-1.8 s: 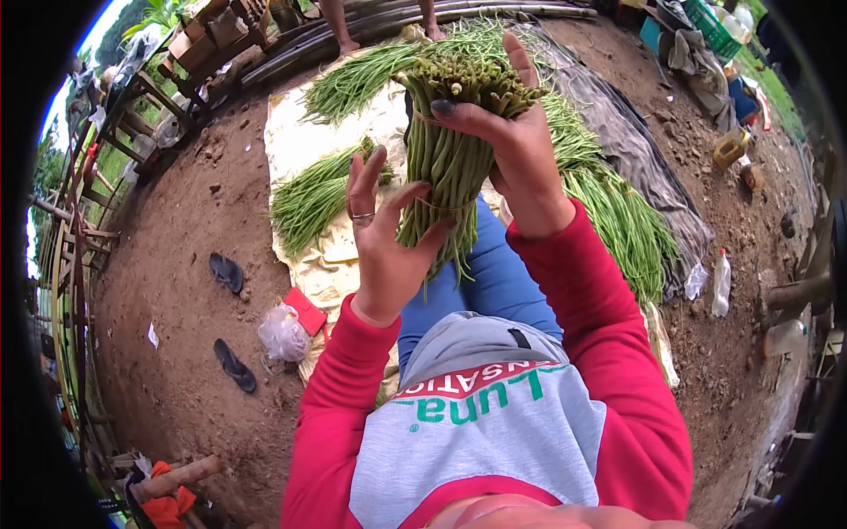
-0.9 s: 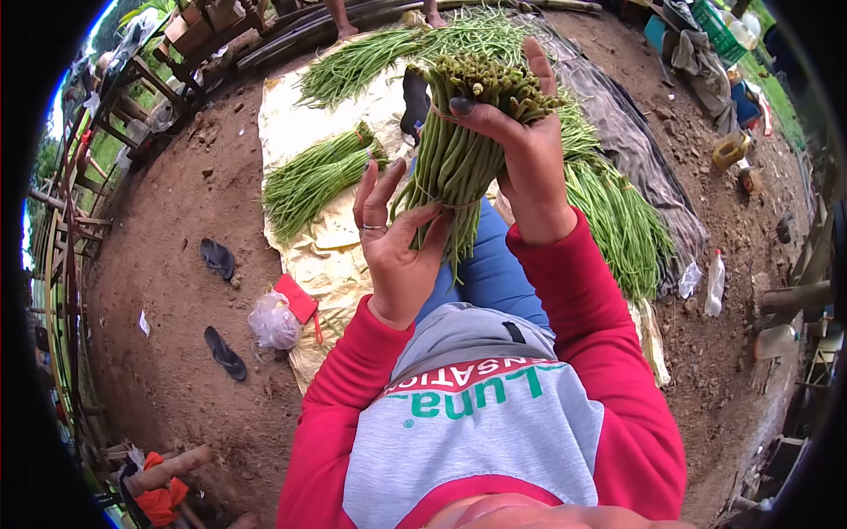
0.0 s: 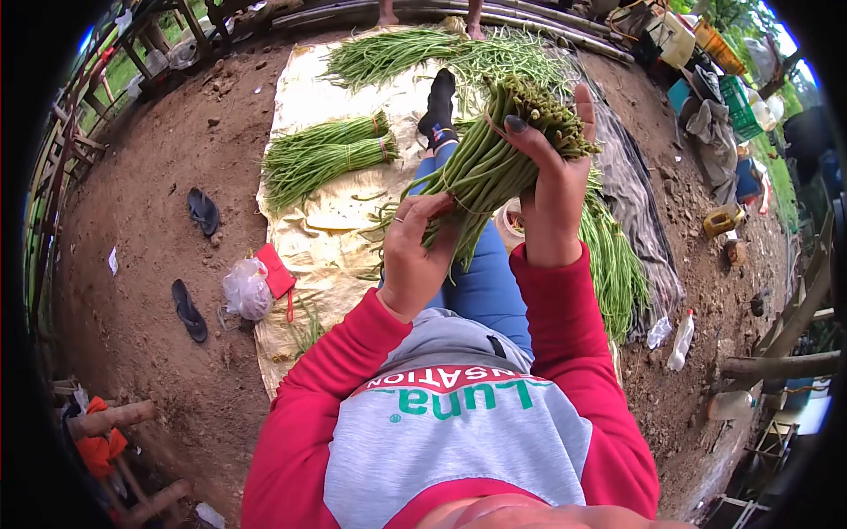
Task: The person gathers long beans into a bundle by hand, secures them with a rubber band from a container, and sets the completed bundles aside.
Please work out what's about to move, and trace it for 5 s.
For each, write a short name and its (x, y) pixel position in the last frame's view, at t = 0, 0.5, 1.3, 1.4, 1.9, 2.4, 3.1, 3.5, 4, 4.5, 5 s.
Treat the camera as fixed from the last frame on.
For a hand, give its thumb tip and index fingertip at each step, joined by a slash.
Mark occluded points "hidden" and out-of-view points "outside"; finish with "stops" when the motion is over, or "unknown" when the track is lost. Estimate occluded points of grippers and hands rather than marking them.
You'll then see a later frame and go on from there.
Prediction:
tied bundle of long beans: (490, 165) (488, 184) (522, 216) (526, 220) (523, 214) (598, 188) (295, 138) (332, 160) (338, 186) (332, 191) (332, 191)
left hand: (448, 224)/(450, 196) (432, 224)/(411, 181) (393, 206)/(372, 205) (455, 114)/(437, 93) (521, 266)/(512, 180) (150, 160)/(191, 58) (371, 179)/(308, 129) (332, 173)/(343, 133) (334, 196)/(347, 172) (345, 215)/(344, 188) (347, 253)/(341, 233)
right hand: (518, 127)/(576, 89) (527, 141)/(575, 100) (582, 188)/(618, 150) (583, 194)/(622, 155) (559, 204)/(617, 147) (659, 174)/(674, 97) (393, 226)/(395, 147) (525, 233)/(519, 225) (509, 245)/(512, 238) (549, 218)/(563, 216) (577, 224)/(582, 218)

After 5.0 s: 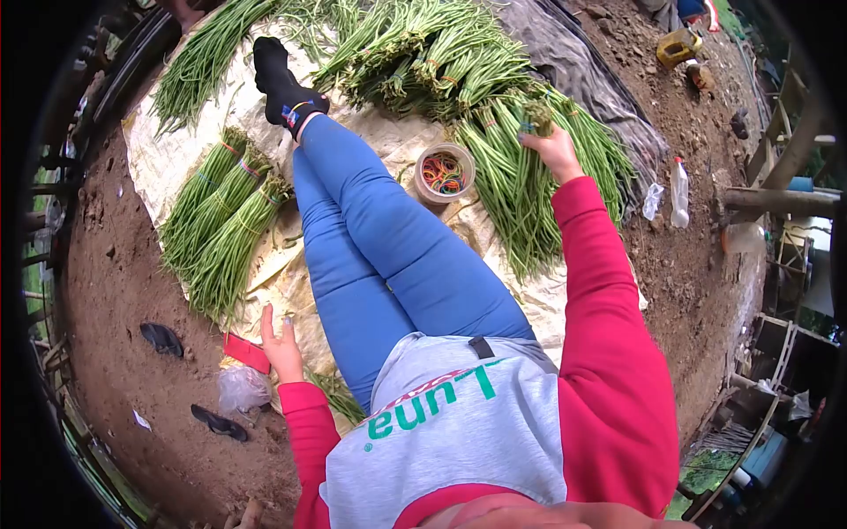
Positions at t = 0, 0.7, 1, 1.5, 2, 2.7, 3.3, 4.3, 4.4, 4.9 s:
bundle of long beans with colored bands: (556, 152) (599, 303) (412, 356) (432, 319) (429, 320) (438, 344) (405, 334) (430, 322) (433, 322) (425, 322)
small bunch of long beans: hidden hidden (536, 238) (500, 186) (497, 191) (682, 260) (393, 290) (419, 262) (423, 263) (395, 285)
small bunch of long beans: hidden hidden hidden hidden hidden hidden hidden (524, 171) (536, 166) (677, 214)
left hand: (287, 321)/(268, 305) (467, 418)/(429, 331) (332, 345)/(311, 316) (333, 315)/(331, 304) (331, 321)/(328, 308) (347, 364)/(331, 338) (320, 326)/(284, 300) (321, 291)/(304, 280) (322, 292)/(304, 280) (314, 297)/(299, 281)
right hand: (522, 137)/(525, 124) (609, 407)/(584, 290) (383, 345)/(349, 256) (460, 151)/(478, 137) (467, 157)/(480, 138) (710, 297)/(721, 225) (341, 324)/(326, 293) (488, 143)/(502, 133) (515, 145)/(522, 138) (720, 157)/(677, 113)

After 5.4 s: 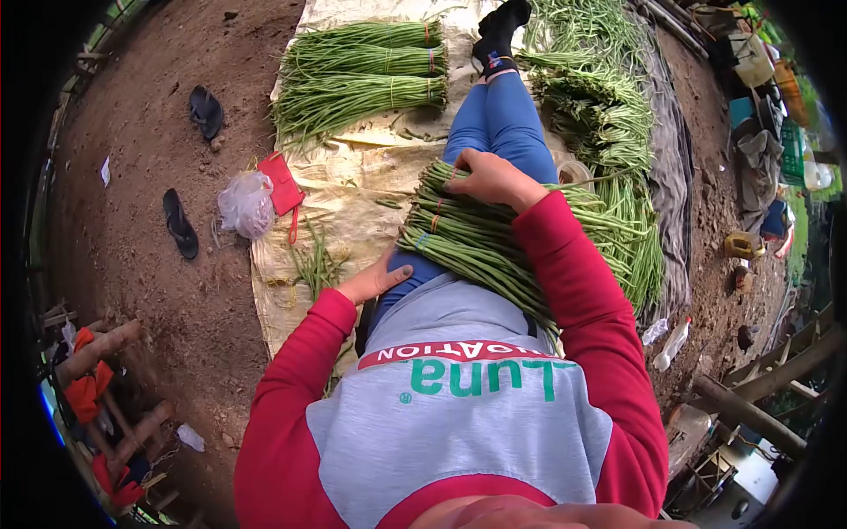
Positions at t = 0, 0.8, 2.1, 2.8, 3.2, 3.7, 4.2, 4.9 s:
bundle of long beans with colored bands: (483, 249) (499, 200) (504, 216) (512, 203) (505, 206) (501, 214) (489, 210) (515, 217)
pink rubber band: hidden hidden hidden hidden (578, 188) (611, 206) (566, 223) (552, 231)
left hand: (412, 268)/(394, 227) (517, 218)/(510, 171) (550, 251)/(553, 201) (564, 237)/(550, 192) (559, 240)/(551, 195) (559, 254)/(555, 202) (547, 246)/(552, 202) (548, 248)/(573, 208)
right hand: (447, 188)/(460, 168) (484, 155)/(505, 127) (584, 191)/(569, 165) (550, 180)/(550, 181) (582, 189)/(582, 189) (630, 213)/(638, 186) (552, 255)/(584, 170) (551, 255)/(579, 170)

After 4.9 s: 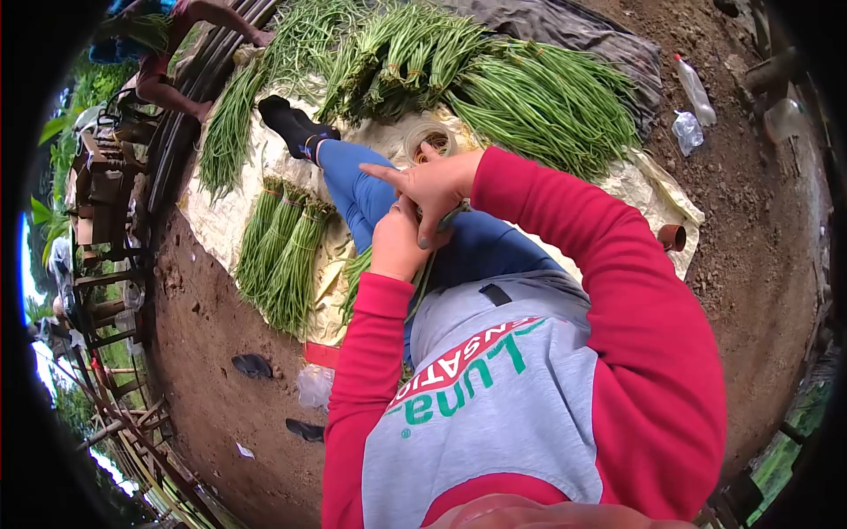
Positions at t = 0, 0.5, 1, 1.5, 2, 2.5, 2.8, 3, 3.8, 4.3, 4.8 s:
bundle of long beans with colored bands: (390, 251) (396, 232) (369, 272) (384, 262) (411, 311) (394, 312) (300, 341) (236, 394) (228, 371) (196, 329) (189, 360)
pink rubber band: (422, 221) (426, 231) (425, 236) (423, 241) (414, 310) (392, 321) (323, 343) (213, 376) (192, 349) (172, 319) (114, 319)
left hand: (443, 227)/(416, 184) (416, 231)/(389, 205) (416, 214)/(404, 197) (375, 213)/(398, 214) (408, 291)/(402, 264) (445, 357)/(389, 304) (346, 370)/(256, 307) (230, 415)/(160, 350) unknown
right hand: (434, 242)/(370, 174) (459, 234)/(469, 226) (306, 275)/(334, 240) (458, 179)/(448, 185) (415, 255)/(415, 279) (403, 290)/(391, 283) (310, 293)/(269, 254) (212, 359)/(163, 276) (193, 404)/(128, 291) (219, 437)/(93, 288) (133, 388)/(74, 258)

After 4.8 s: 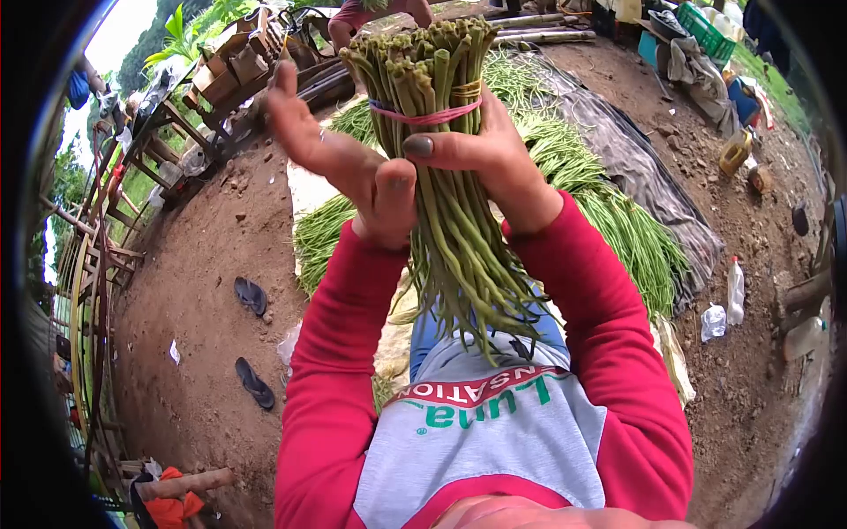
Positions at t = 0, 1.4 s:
bundle of long beans with colored bands: (443, 179) (455, 157)
pink rubber band: (426, 119) (448, 92)
left hand: (410, 202)/(285, 69) (465, 187)/(395, 91)
right hand: (414, 146)/(407, 70) (409, 105)/(419, 41)

